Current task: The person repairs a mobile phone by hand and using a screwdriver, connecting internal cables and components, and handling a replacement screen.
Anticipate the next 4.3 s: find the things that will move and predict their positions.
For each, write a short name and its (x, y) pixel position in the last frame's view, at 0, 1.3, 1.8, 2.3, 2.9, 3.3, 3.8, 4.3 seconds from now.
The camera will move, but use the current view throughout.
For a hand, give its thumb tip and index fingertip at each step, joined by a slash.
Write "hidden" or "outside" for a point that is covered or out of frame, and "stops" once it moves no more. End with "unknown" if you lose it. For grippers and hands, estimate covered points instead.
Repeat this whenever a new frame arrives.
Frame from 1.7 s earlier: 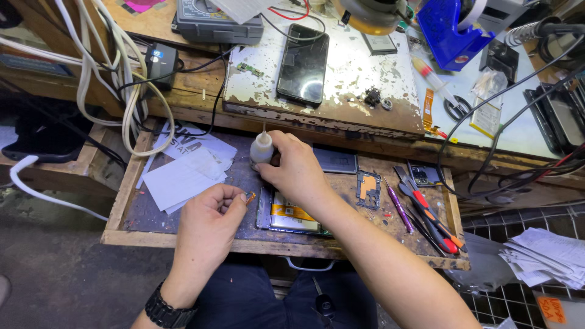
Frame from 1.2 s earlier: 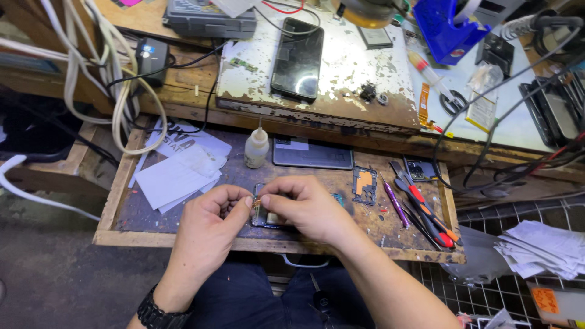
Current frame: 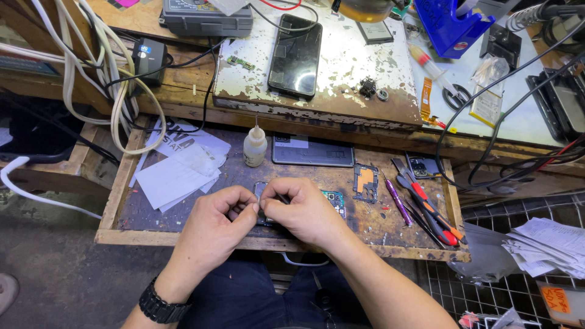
left hand: (256, 208)/(257, 210) (256, 210)/(257, 212) (257, 209)/(256, 212) (256, 210)/(255, 213) (258, 210)/(262, 212) (261, 211)/(264, 214) (260, 200)/(257, 195) (252, 200)/(247, 193)
right hand: (264, 206)/(263, 210) (265, 207)/(264, 208) (264, 209)/(263, 209) (264, 208)/(263, 208) (272, 211)/(268, 210) (271, 212)/(270, 215) (333, 185)/(334, 185) (322, 179)/(331, 181)

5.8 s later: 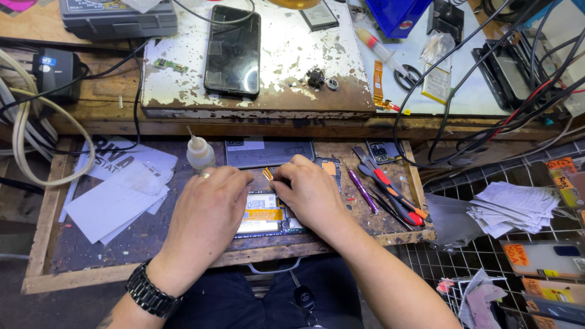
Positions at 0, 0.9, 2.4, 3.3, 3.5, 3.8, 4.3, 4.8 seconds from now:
small orange flex cable: (268, 174) (278, 186) (279, 194) (275, 195) (276, 194) (277, 194) (271, 195) (271, 195)
left hand: (245, 191)/(247, 179) (275, 185)/(275, 175) (272, 189)/(270, 180) (271, 191)/(269, 181) (271, 190)/(268, 180) (271, 191)/(268, 181) (263, 193)/(258, 178) (249, 241)/(255, 187)
right hand: (274, 185)/(277, 178) (286, 193)/(288, 187) (301, 216)/(285, 196) (301, 213)/(289, 196) (301, 215)/(290, 197) (296, 215)/(283, 196) (317, 202)/(307, 182) (357, 208)/(352, 194)

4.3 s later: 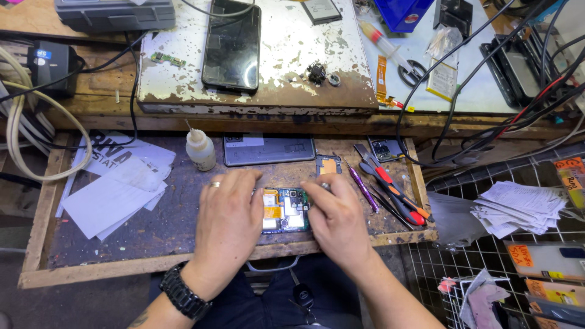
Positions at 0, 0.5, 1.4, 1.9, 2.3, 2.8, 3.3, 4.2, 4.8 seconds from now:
black motherboard cover with orange patch: (328, 166) (328, 166) (336, 186) (290, 213) (290, 215) (291, 216) (300, 211) (295, 213) (294, 214)
left hand: (261, 193)/(256, 178) (246, 242)/(252, 187) (248, 241)/(247, 191) (248, 243)/(246, 193) (249, 241)/(246, 192) (256, 243)/(251, 192) (292, 233)/(292, 204) (288, 235)/(291, 191) (285, 238)/(290, 194)
right hand: (315, 203)/(305, 182) (357, 209)/(352, 195) (361, 170)/(356, 168) (300, 186)/(302, 181) (294, 235)/(291, 193) (293, 239)/(290, 193) (315, 219)/(312, 191) (301, 234)/(300, 189) (311, 239)/(303, 226)

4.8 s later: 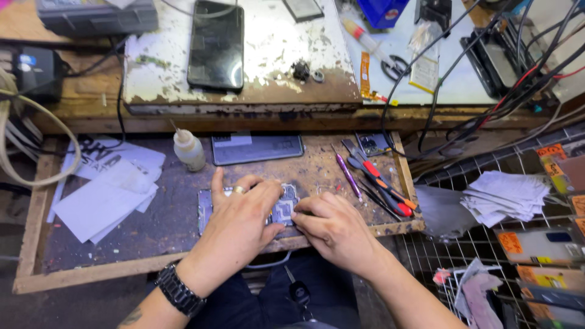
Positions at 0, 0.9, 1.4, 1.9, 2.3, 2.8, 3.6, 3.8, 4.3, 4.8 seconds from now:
grey phone back cover: (257, 147) (257, 147) (257, 147) (257, 147) (257, 147) (257, 147) (266, 162) stops
left hand: (278, 230)/(282, 187) (264, 230)/(271, 224) (261, 233)/(276, 221) (256, 234)/(273, 224) (270, 234)/(273, 220) (249, 214)/(245, 203) (227, 227)/(221, 215) (224, 229)/(218, 217) (218, 228)/(215, 218) (248, 210)/(245, 195)
right hand: (303, 230)/(295, 218) (306, 255)/(294, 227) (302, 254)/(298, 219) (301, 256)/(295, 217) (303, 222)/(303, 197) (338, 186)/(331, 170) (282, 183)/(278, 175) (276, 166)/(276, 159) (266, 159)/(268, 153) (261, 195)/(258, 196)

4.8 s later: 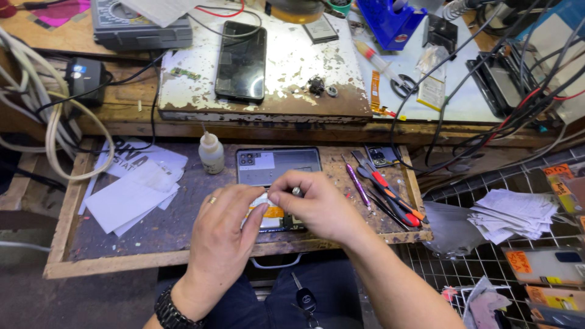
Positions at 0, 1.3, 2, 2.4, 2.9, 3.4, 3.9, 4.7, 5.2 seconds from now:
metal tweezers: hidden (318, 193) (318, 196) (320, 183) (306, 175) (299, 177) hidden hidden hidden
left hand: (262, 210)/(260, 195) (274, 213)/(283, 217) (274, 212)/(283, 220) (282, 202)/(282, 201) (271, 201)/(284, 190) (268, 201)/(284, 188) (279, 218)/(279, 195) (323, 279)/(310, 225) (324, 278)/(312, 226)
right hand: (273, 197)/(271, 199) (343, 183)/(349, 168) (333, 191)/(348, 175) (321, 183)/(339, 161) (300, 176)/(306, 164) (296, 179)/(299, 166) (290, 183)/(300, 177) (289, 179)/(311, 176) (289, 181)/(305, 176)

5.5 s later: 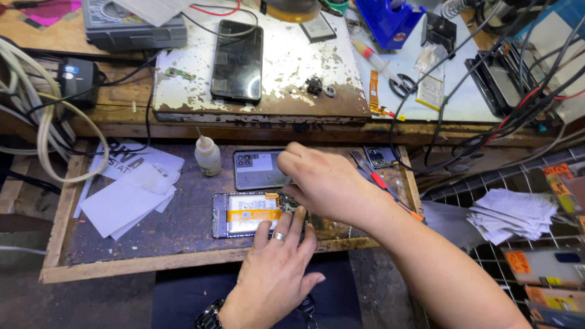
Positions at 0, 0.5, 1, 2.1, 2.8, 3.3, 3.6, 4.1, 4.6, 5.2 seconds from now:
grey phone back cover: (265, 169) (265, 169) (265, 169) (259, 166) (260, 166) (255, 167) (256, 166) (278, 163) stops
metal tweezers: (287, 180) hidden hidden hidden hidden hidden hidden hidden (325, 218) (339, 193)
left hand: (320, 281)/(308, 228) (315, 280)/(306, 226) (316, 279)/(308, 226) (315, 278)/(307, 224) (314, 278)/(308, 224) (313, 278)/(306, 224) (317, 266)/(302, 222) (290, 195)/(291, 185) (289, 191)/(288, 185) (302, 216)/(307, 219)
right hand: (283, 190)/(290, 173) (291, 179)/(292, 170) (282, 187)/(277, 179) (275, 187)/(279, 182) (280, 173)/(280, 168) (270, 158)/(274, 156) (276, 160)/(282, 157) (293, 183)/(294, 189) (302, 180)/(296, 179) (365, 161)/(365, 151)

